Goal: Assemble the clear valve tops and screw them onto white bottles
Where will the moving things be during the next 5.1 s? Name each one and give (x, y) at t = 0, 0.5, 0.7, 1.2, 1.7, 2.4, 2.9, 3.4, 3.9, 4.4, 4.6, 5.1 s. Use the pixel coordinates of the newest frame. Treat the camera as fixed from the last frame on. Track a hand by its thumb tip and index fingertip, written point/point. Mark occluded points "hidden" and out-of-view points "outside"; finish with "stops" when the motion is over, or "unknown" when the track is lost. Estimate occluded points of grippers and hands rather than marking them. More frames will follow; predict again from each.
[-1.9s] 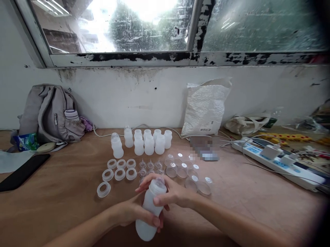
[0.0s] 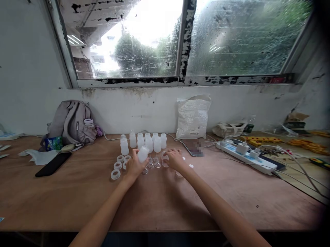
white plastic bottle: (142, 156) (148, 171) (148, 176) (147, 178) (147, 179) (151, 178) (153, 184) (153, 183) (150, 178) (148, 174) (143, 160) (133, 145)
screw ring with clear valve top: (146, 149) (154, 160) (153, 162) (152, 162) (152, 165) (154, 168) (158, 175) (159, 174) (155, 169) (155, 168) (149, 153) (132, 137)
clear dome cap: (166, 161) (163, 147) (156, 149) (154, 154) (153, 158) (154, 161) (158, 166) (159, 167) (156, 164) (157, 164) (151, 150) (132, 132)
left hand: (147, 158)/(139, 151) (154, 169)/(151, 163) (154, 170)/(151, 164) (152, 169)/(151, 165) (152, 171)/(152, 167) (154, 176)/(153, 169) (157, 184)/(157, 173) (156, 184)/(157, 173) (154, 179)/(152, 173) (150, 176)/(150, 164) (147, 163)/(142, 151) (123, 150)/(122, 148)
right hand: (164, 159)/(162, 157) (162, 144)/(162, 144) (158, 142)/(158, 144) (153, 145)/(156, 150) (151, 149)/(158, 153) (152, 152)/(158, 156) (157, 162)/(162, 162) (157, 163)/(162, 164) (151, 149)/(159, 160) (151, 155)/(156, 162) (146, 148)/(149, 149) (132, 135)/(132, 130)

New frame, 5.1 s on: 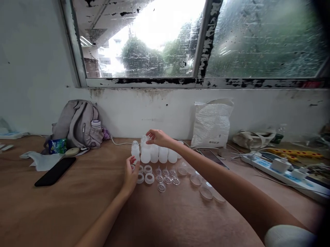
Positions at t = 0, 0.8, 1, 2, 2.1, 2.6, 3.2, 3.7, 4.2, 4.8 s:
translucent screw ring: hidden hidden hidden (136, 193) (139, 192) (157, 186) (165, 194) (167, 193) (173, 190) (170, 192)
clear valve nipple: (161, 187) (161, 187) (161, 187) (164, 192) (164, 191) (165, 191) (167, 193) (169, 191) (173, 188) (170, 190)
left hand: (137, 161)/(135, 157) (141, 169)/(142, 165) (141, 169)/(143, 167) (143, 189)/(146, 182) (147, 192)/(149, 182) (162, 190)/(164, 179) (172, 196)/(173, 187) (168, 179)/(168, 187) (173, 186)/(171, 182) (169, 193)/(172, 187)
right hand: (147, 143)/(147, 136) (146, 145)/(145, 141) (146, 144)/(146, 138) (166, 194)/(168, 191) (167, 195)/(167, 191) (171, 190)/(166, 181) (172, 183)/(169, 181) (176, 190)/(170, 184) (176, 185)/(175, 183) (177, 196)/(170, 184)

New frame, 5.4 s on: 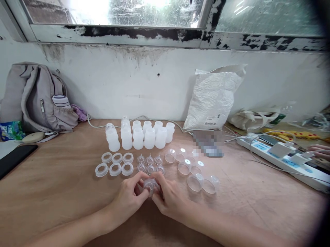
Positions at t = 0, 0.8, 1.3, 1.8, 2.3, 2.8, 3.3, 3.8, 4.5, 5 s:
translucent screw ring: (151, 186) (149, 187) (150, 188) (149, 188) (149, 189) (149, 185) (149, 186) (150, 190) (145, 194) (143, 187)
clear valve nipple: (151, 185) (149, 186) (150, 188) (149, 188) (149, 190) (149, 187) (149, 187) (150, 189) (146, 192) (147, 184)
left hand: (149, 188)/(151, 185) (146, 188)/(150, 184) (148, 184)/(150, 186) (148, 186)/(148, 187) (148, 185)/(147, 188) (148, 188)/(148, 183) (146, 190)/(147, 185) (148, 187)/(147, 186) (141, 193)/(143, 188) (149, 182)/(143, 178)
right hand: (156, 192)/(150, 184) (154, 192)/(150, 185) (154, 186)/(150, 183) (152, 187)/(149, 184) (150, 185)/(152, 189) (153, 188)/(151, 184) (154, 192)/(151, 187) (153, 189)/(153, 189) (154, 203)/(145, 192) (153, 182)/(152, 179)

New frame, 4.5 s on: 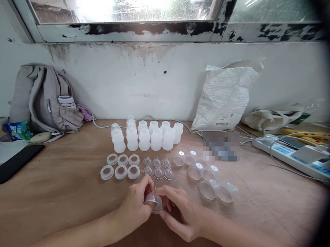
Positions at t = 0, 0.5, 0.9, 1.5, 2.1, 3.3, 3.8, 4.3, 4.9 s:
translucent screw ring: (154, 202) (151, 194) (156, 190) (157, 194) (157, 201) (151, 193) (142, 177) (147, 177) (149, 186)
clear valve nipple: (155, 200) (156, 191) (162, 188) (160, 190) (157, 198) (152, 189) (140, 174) (144, 172) (149, 181)
white plastic bottle: (143, 126) (143, 126) (143, 126) (143, 126) (143, 126) (142, 114) (162, 180) (153, 189) (154, 193)
left hand: (149, 200)/(152, 195) (159, 188)/(151, 184) (153, 181)/(156, 181) (161, 194)/(162, 188) (159, 204)/(162, 195) (154, 190)/(155, 184) (140, 173)/(141, 169) (138, 175)/(144, 168) (156, 197)/(154, 179)
right hand: (164, 213)/(155, 201) (163, 189)/(161, 185) (167, 177)/(176, 195) (164, 179)/(168, 192) (161, 193)/(162, 197) (142, 111)/(147, 105) (160, 172)/(166, 159) (144, 208)/(145, 182) (150, 208)/(143, 186)

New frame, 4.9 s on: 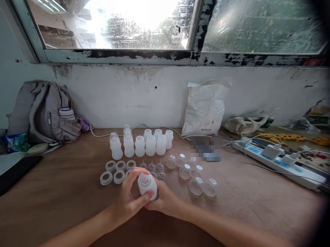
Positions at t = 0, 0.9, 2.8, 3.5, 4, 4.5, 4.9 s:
translucent screw ring: (145, 182) (148, 175) (152, 168) (164, 182) (154, 160) (156, 174) (156, 174)
clear valve nipple: (145, 178) (147, 171) (150, 162) (163, 175) (153, 155) (157, 170) (157, 170)
white plastic bottle: (150, 191) (150, 186) (168, 197) (168, 211) (160, 180) (155, 185) (157, 187)
clear dome cap: (171, 162) (171, 162) (171, 162) (171, 162) (171, 162) (172, 162) (173, 149)
left hand: (151, 191)/(149, 176) (141, 181)/(137, 168) (178, 173)/(168, 170) (190, 196)/(180, 188) (164, 166)/(159, 154) (159, 189)/(163, 173) (158, 194)/(163, 173)
right hand: (147, 204)/(140, 185) (143, 200)/(139, 182) (153, 201)/(147, 186) outside/(160, 228) (170, 150)/(163, 149) (173, 163)/(168, 157) (178, 145)/(175, 142)

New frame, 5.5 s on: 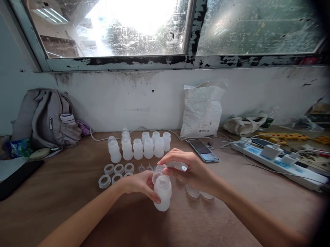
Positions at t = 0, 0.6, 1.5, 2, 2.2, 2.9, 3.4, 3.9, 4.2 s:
translucent screw ring: (163, 185) (163, 185) (165, 177) (155, 164) (154, 119) (140, 129) (134, 134) stops
clear valve nipple: (163, 180) (163, 180) (168, 171) (160, 161) (160, 117) hidden hidden hidden hidden
white plastic bottle: (162, 198) (162, 198) (155, 195) (140, 173) (141, 126) (134, 137) stops
clear dome cap: (158, 174) (162, 178) (169, 171) (159, 163) (159, 116) (133, 129) stops
left hand: (163, 206)/(171, 190) (159, 205)/(171, 188) (164, 186)/(171, 185) (151, 166)/(153, 166) (128, 142)/(126, 124) (100, 138)/(106, 133) (121, 167)/(121, 162) (124, 192)/(130, 178) (126, 187)/(130, 177)
right hand: (163, 171)/(159, 167) (164, 179)/(164, 179) (171, 161)/(171, 164) (165, 157)/(162, 153) (161, 115)/(161, 110) (133, 132)/(133, 128) (134, 132)/(132, 127) (142, 144)/(139, 144) (160, 175)/(159, 172)

